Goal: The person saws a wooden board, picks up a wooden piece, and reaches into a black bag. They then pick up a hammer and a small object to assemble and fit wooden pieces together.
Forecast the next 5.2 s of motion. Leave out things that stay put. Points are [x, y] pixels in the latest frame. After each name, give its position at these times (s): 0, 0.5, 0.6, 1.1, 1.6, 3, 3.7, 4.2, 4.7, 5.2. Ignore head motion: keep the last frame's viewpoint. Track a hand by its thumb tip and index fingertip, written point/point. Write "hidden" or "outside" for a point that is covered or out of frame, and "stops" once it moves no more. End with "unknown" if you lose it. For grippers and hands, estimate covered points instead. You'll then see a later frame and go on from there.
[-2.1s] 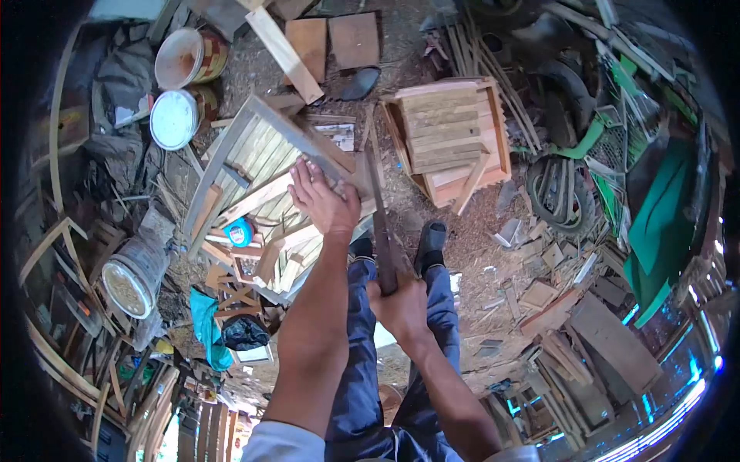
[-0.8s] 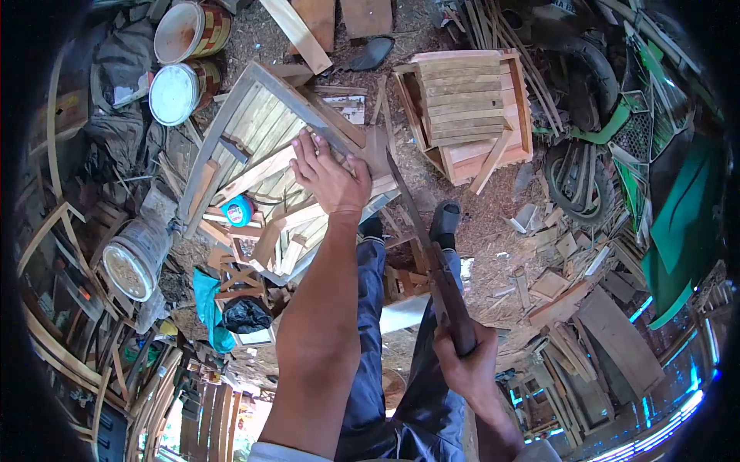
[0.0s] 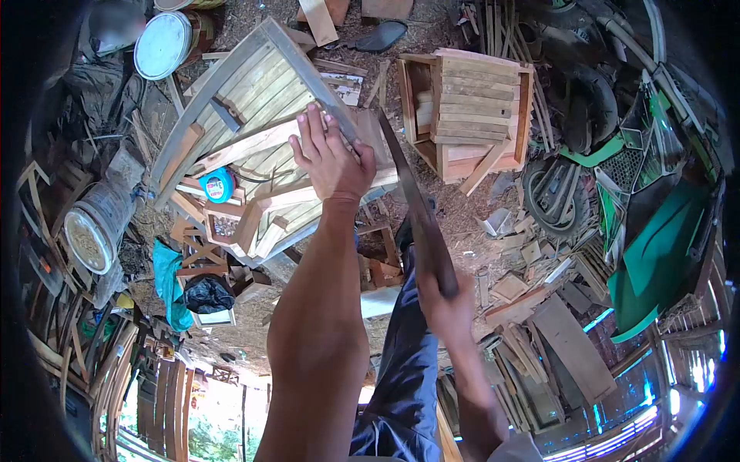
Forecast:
hand saw with dark wooden handle: [420, 210] [426, 268] [422, 252] [407, 183] [406, 167] [403, 173] [403, 173] [434, 223] [432, 267] [410, 212]
right hand: [422, 278]/[420, 283] [424, 345]/[423, 351] [418, 328]/[419, 332] [402, 248]/[408, 246] [402, 235]/[410, 234] [394, 237]/[398, 238] [392, 237]/[399, 236] [433, 293]/[432, 298] [426, 347]/[429, 349] [405, 271]/[407, 274]

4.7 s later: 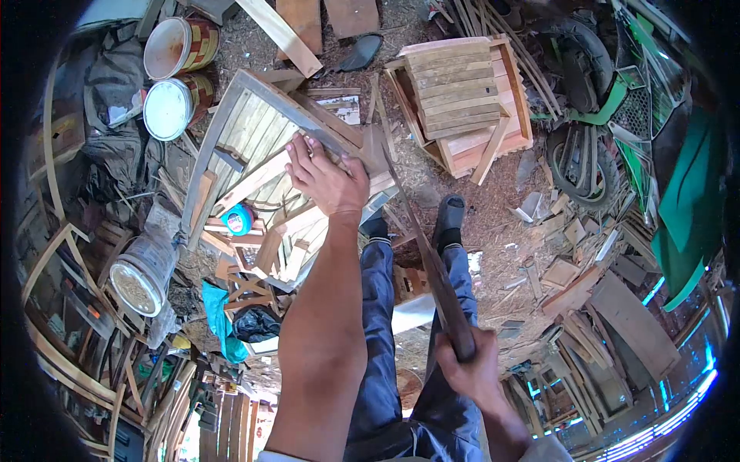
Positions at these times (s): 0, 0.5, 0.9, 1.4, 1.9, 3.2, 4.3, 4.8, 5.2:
hand saw with dark wooden handle: [432, 260] [402, 209] [411, 230] [396, 175] [404, 168] [420, 195] [433, 243] [401, 186] [410, 207]
right hand: [436, 344]/[442, 346] [407, 268]/[412, 271] [412, 286]/[419, 289] [403, 239]/[413, 247] [390, 228]/[400, 211] [384, 267]/[399, 266] [426, 294]/[429, 296] [397, 249]/[404, 229] [404, 270]/[413, 256]

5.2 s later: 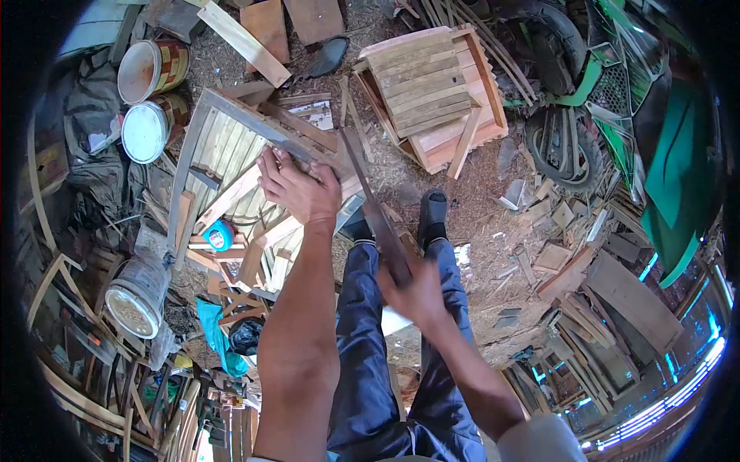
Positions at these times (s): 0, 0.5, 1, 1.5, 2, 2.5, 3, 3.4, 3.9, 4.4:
hand saw with dark wooden handle: [373, 210] [360, 181] [386, 186] [390, 221] [401, 210] [494, 224] [519, 212] [475, 179] [465, 178] [465, 178]
wooden strip with end block: [294, 224] [290, 222] [297, 222] [294, 226] [292, 235] [329, 238] [472, 235] [463, 207] [480, 211] [422, 197]
left hand: [313, 164]/[282, 149] [311, 162]/[283, 151] [311, 163]/[281, 152] [312, 165]/[281, 152] [320, 190]/[300, 175] [357, 227]/[342, 206] [486, 229]/[480, 214] [472, 194]/[469, 196] [485, 190]/[485, 197] [437, 182]/[420, 162]
right hand: [381, 272]/[389, 257] [374, 253]/[388, 241] [393, 244]/[401, 251] [401, 281]/[411, 279] [417, 272]/[424, 278] [499, 291]/[494, 275] [510, 251]/[505, 244] [467, 207]/[470, 209] [478, 224]/[470, 213] [444, 258]/[438, 243]

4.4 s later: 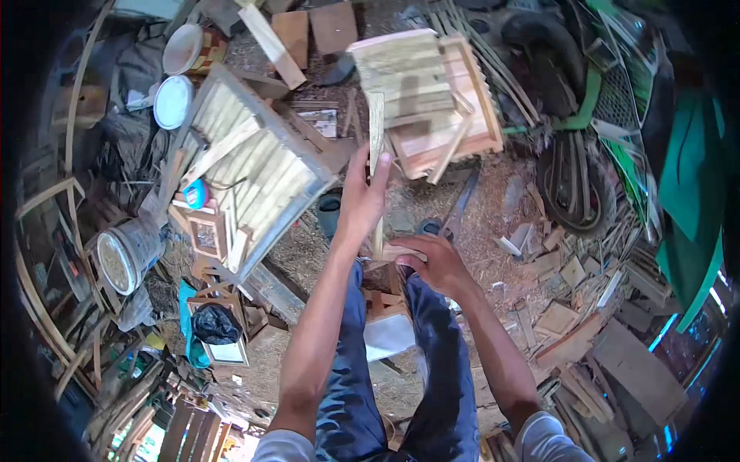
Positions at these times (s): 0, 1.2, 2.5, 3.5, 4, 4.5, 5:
wooden strip with end block: [377, 179] [264, 181] [286, 168] [229, 245] [240, 193] [249, 191] [249, 191]
left hand: [386, 155]/[379, 142] [256, 201]/[257, 179] [348, 158]/[354, 149] [198, 307]/[200, 295] [165, 352]/[164, 337] [178, 324]/[173, 311] [213, 351]/[211, 346]
right hand: [399, 260]/[396, 242] [314, 175]/[326, 161] [407, 139]/[386, 130] [260, 318]/[255, 291] [241, 247]/[240, 222] [192, 285]/[186, 269] [205, 329]/[202, 324]

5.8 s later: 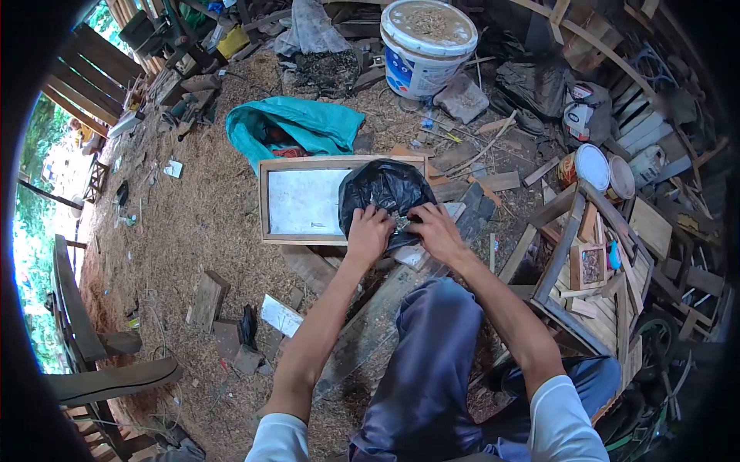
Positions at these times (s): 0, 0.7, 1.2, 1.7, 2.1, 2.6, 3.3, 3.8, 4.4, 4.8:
small nail: hidden hidden hidden hidden hidden hidden hidden hidden [409, 213] [513, 212]
left hand: [390, 230]/[390, 226] [388, 222]/[388, 219] [423, 206]/[424, 194] [391, 230]/[390, 227] [394, 227]/[393, 223] [392, 227]/[394, 222] [397, 232]/[394, 228] [401, 235]/[400, 230] [406, 218]/[405, 211] [506, 230]/[508, 214]
right hand: [420, 233]/[409, 229] [415, 225]/[409, 216] [443, 202]/[439, 193] [416, 231]/[412, 225] [413, 230]/[410, 226] [408, 225]/[406, 221] [413, 229]/[411, 224] [415, 232]/[412, 223] [421, 215]/[421, 210] [523, 216]/[524, 206]

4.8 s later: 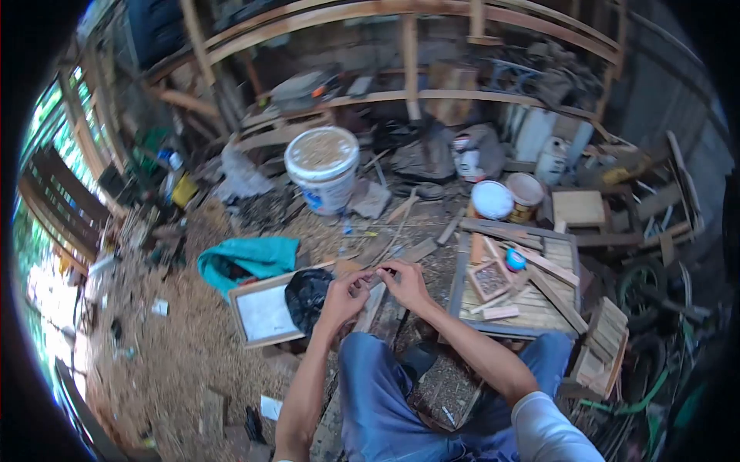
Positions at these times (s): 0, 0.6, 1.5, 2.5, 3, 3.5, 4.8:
wooden strip with end block: [557, 300] [557, 300] [557, 300] [557, 300] [557, 300] [558, 300] [426, 314]
wooden-handled hammer: [499, 232] [503, 238] [547, 217] [555, 341] [562, 331] [579, 351] [517, 334]
small nail: [372, 273] [515, 254] [541, 248] [518, 305] [574, 308] hidden hidden
left hand: [370, 285]/[369, 275] [515, 256]/[514, 254] [542, 250]/[541, 246] [520, 309]/[517, 306] [576, 311]/[573, 295] [568, 317]/[577, 310] [451, 323]/[459, 304]
right hand: [382, 272]/[381, 266] [542, 245]/[540, 239] [575, 235]/[577, 223] [569, 314]/[565, 314] [578, 312]/[574, 312] [598, 318]/[598, 320] [508, 316]/[509, 310]

